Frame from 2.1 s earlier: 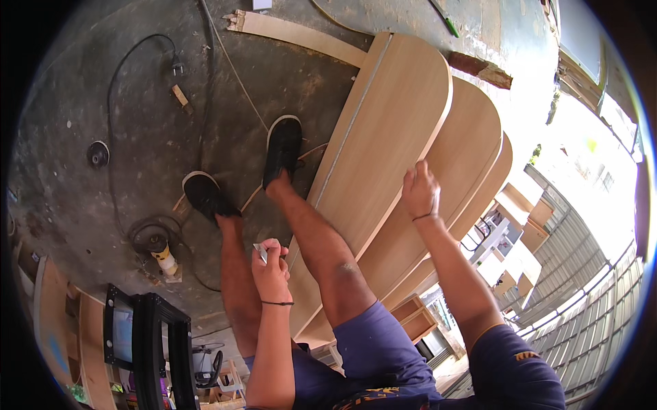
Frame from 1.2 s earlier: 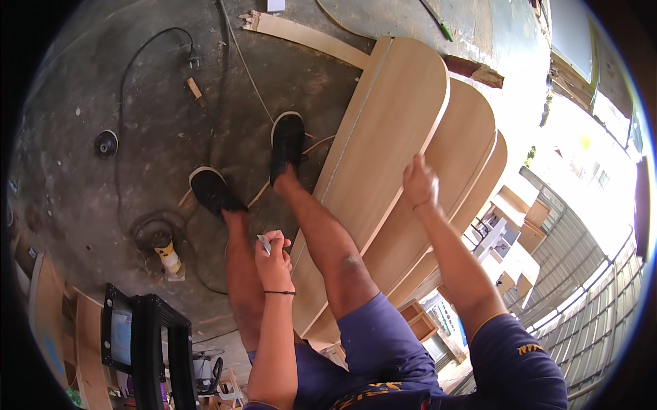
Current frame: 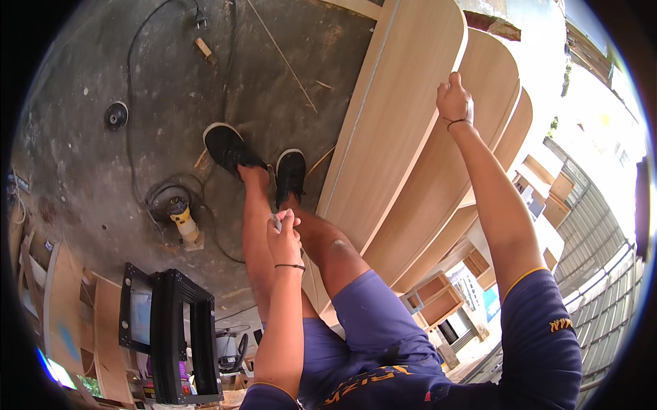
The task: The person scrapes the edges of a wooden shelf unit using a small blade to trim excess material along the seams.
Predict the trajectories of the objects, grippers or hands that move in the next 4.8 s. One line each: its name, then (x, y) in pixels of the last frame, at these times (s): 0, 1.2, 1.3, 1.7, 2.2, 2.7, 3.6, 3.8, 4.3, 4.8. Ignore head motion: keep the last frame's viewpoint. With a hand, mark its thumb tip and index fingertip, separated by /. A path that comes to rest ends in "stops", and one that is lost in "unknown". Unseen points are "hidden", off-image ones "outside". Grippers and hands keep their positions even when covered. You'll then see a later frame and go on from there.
small metal blade: (276, 221) (243, 301) (243, 301) (254, 310) hidden hidden hidden hidden hidden hidden
small white glue bottle: hidden hidden hidden hidden (355, 330) (312, 374) (267, 379) (269, 384) (248, 388) (264, 389)
left hand: (290, 211)/(289, 214) (251, 297)/(250, 295) (252, 297)/(251, 295) (264, 306)/(262, 305) (255, 349)/(258, 343) (352, 334)/(340, 327) (351, 366)/(346, 361) (350, 363)/(344, 359) (325, 369)/(320, 366) (330, 363)/(326, 361)
right hand: (443, 84)/(449, 78) (383, 200)/(391, 191) (386, 198)/(392, 189) (347, 251)/(352, 246) (353, 332)/(358, 325) (314, 375)/(313, 372) (271, 379)/(268, 377) (272, 385)/(269, 382) (247, 391)/(245, 387) (264, 390)/(263, 387)

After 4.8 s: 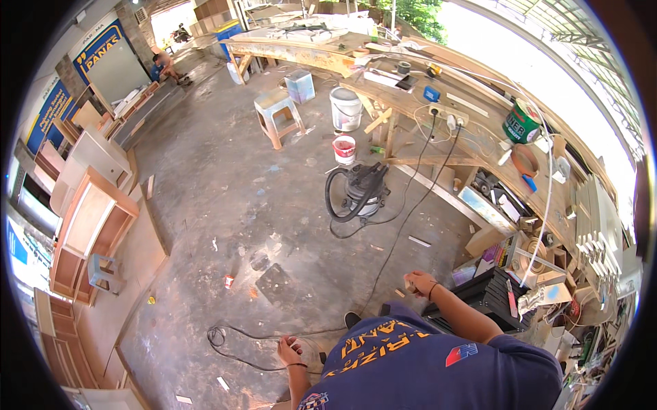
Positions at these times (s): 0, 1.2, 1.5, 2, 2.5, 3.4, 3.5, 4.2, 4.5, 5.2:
small metal blade: hidden hidden (379, 327) (382, 368) (383, 404) (366, 402) (362, 397) (357, 392) stops
long beige edge banding strip: (429, 401) (429, 401) (429, 401) (429, 401) (429, 401) (385, 306) (386, 303) (375, 311) stops
left hand: (279, 338)/(287, 335) (358, 372)/(359, 372) (365, 333)/(358, 330) (368, 372)/(357, 362) outside (375, 392)/(379, 394) (366, 391)/(367, 392) (358, 385)/(355, 391) stops
right hand: (406, 276)/(405, 280) (376, 109)/(371, 115) (358, 271)/(357, 278) (381, 347)/(382, 345) (383, 403)/(381, 399) (361, 403)/(358, 402) (358, 398)/(355, 397) stops

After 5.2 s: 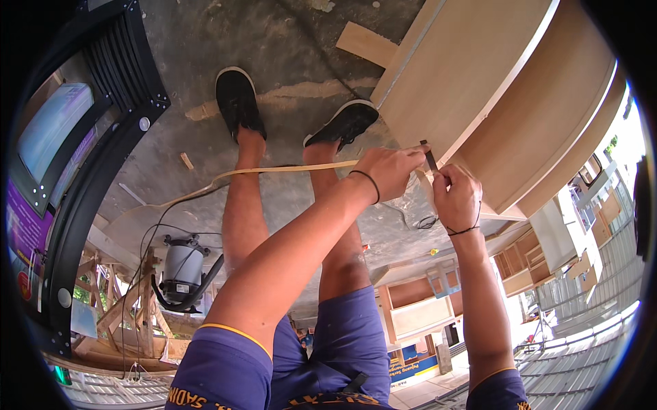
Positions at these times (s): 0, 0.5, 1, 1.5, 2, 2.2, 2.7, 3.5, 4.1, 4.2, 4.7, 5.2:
small metal blade: (429, 157) (424, 157) (429, 159) (427, 161) (416, 171) (422, 168) (427, 233) (409, 182) (88, 271) hidden (355, 87) (376, 115)
long beige edge banding strip: (234, 172) (235, 173) (235, 173) (235, 173) (230, 171) (213, 172) hidden hidden (205, 235) stops
left hand: (402, 169)/(416, 164) (398, 170)/(412, 163) (401, 180)/(407, 175) (399, 181)/(405, 177) (381, 194)/(387, 190) (324, 205)/(332, 194) (180, 314)/(181, 311) unknown
right hand: (440, 174)/(440, 177) (433, 177)/(434, 179) (442, 175)/(442, 176) (437, 179)/(437, 179) (432, 181)/(432, 181) (443, 185)/(440, 178) (463, 257)/(454, 249) (395, 209)/(394, 215) (197, 313)/(190, 309) (43, 163)/(66, 171) (353, 74)/(347, 79) (374, 113)/(371, 110)

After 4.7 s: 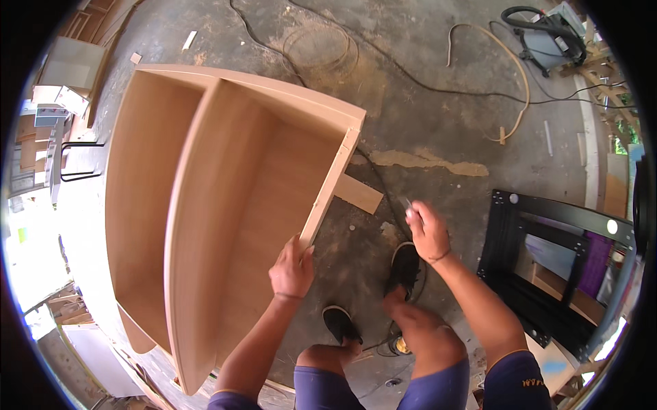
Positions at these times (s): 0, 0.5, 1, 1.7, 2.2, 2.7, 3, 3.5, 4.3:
small metal blade: (407, 204) (391, 177) (407, 181) (329, 171) (345, 127) (349, 130) (336, 151) (348, 126) (350, 127)
left hand: (311, 251)/(297, 237) (315, 200)/(309, 185) (342, 131)/(342, 121) (303, 230)/(292, 219) stops
right hand: (410, 217)/(411, 210) (394, 182)/(392, 180) (408, 189)/(403, 187) (338, 169)/(347, 168) (347, 143)/(357, 142) (350, 146)/(358, 145) (342, 156)/(350, 155) (354, 144)/(360, 144) (351, 144)/(355, 144)

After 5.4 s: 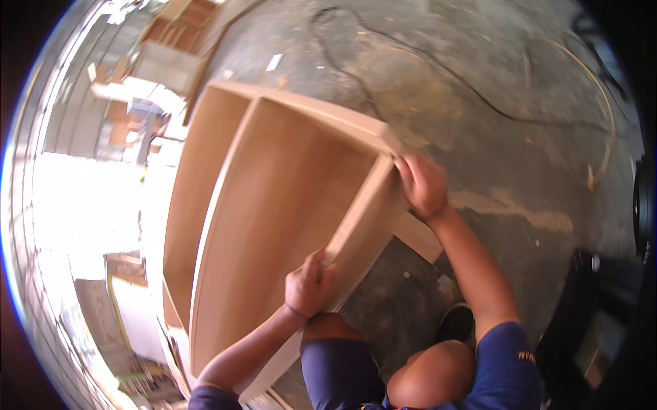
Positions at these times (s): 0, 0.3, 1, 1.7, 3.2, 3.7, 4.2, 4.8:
small metal blade: (391, 156) (412, 141) (405, 155) (398, 155) (385, 171) (366, 201) (384, 163) (385, 160)
right hand: (393, 170)/(399, 168) (413, 154)/(416, 151) (407, 164)/(408, 160) (394, 164)/(403, 165) (389, 176)/(396, 174) (386, 197)/(390, 197) (389, 176)/(399, 178) (389, 167)/(400, 165)

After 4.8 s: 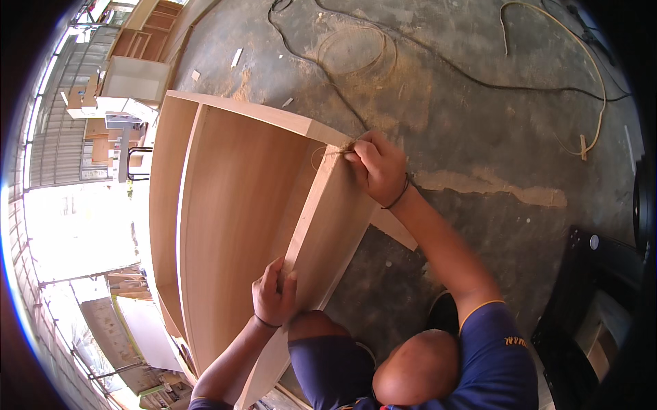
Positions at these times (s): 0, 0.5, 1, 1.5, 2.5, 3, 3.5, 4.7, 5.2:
small metal blade: (338, 153) (321, 201) (343, 149) (319, 200) (339, 167) (337, 194) (350, 145) (559, 272) (529, 311)
left hand: (292, 275)/(284, 261) (291, 274)/(283, 262) (289, 276)/(280, 263) (289, 276)/(280, 262) (294, 273)/(287, 260) (295, 274)/(287, 259) (297, 273)/(288, 257) (342, 146)/(337, 141) (357, 257)/(365, 234)
right hand: (344, 160)/(354, 156) (337, 183)/(347, 180) (343, 164)/(356, 161) (339, 182)/(348, 178) (350, 177)/(355, 176) (344, 186)/(356, 182) (354, 155)/(362, 153) (550, 282)/(546, 270) (521, 324)/(533, 308)

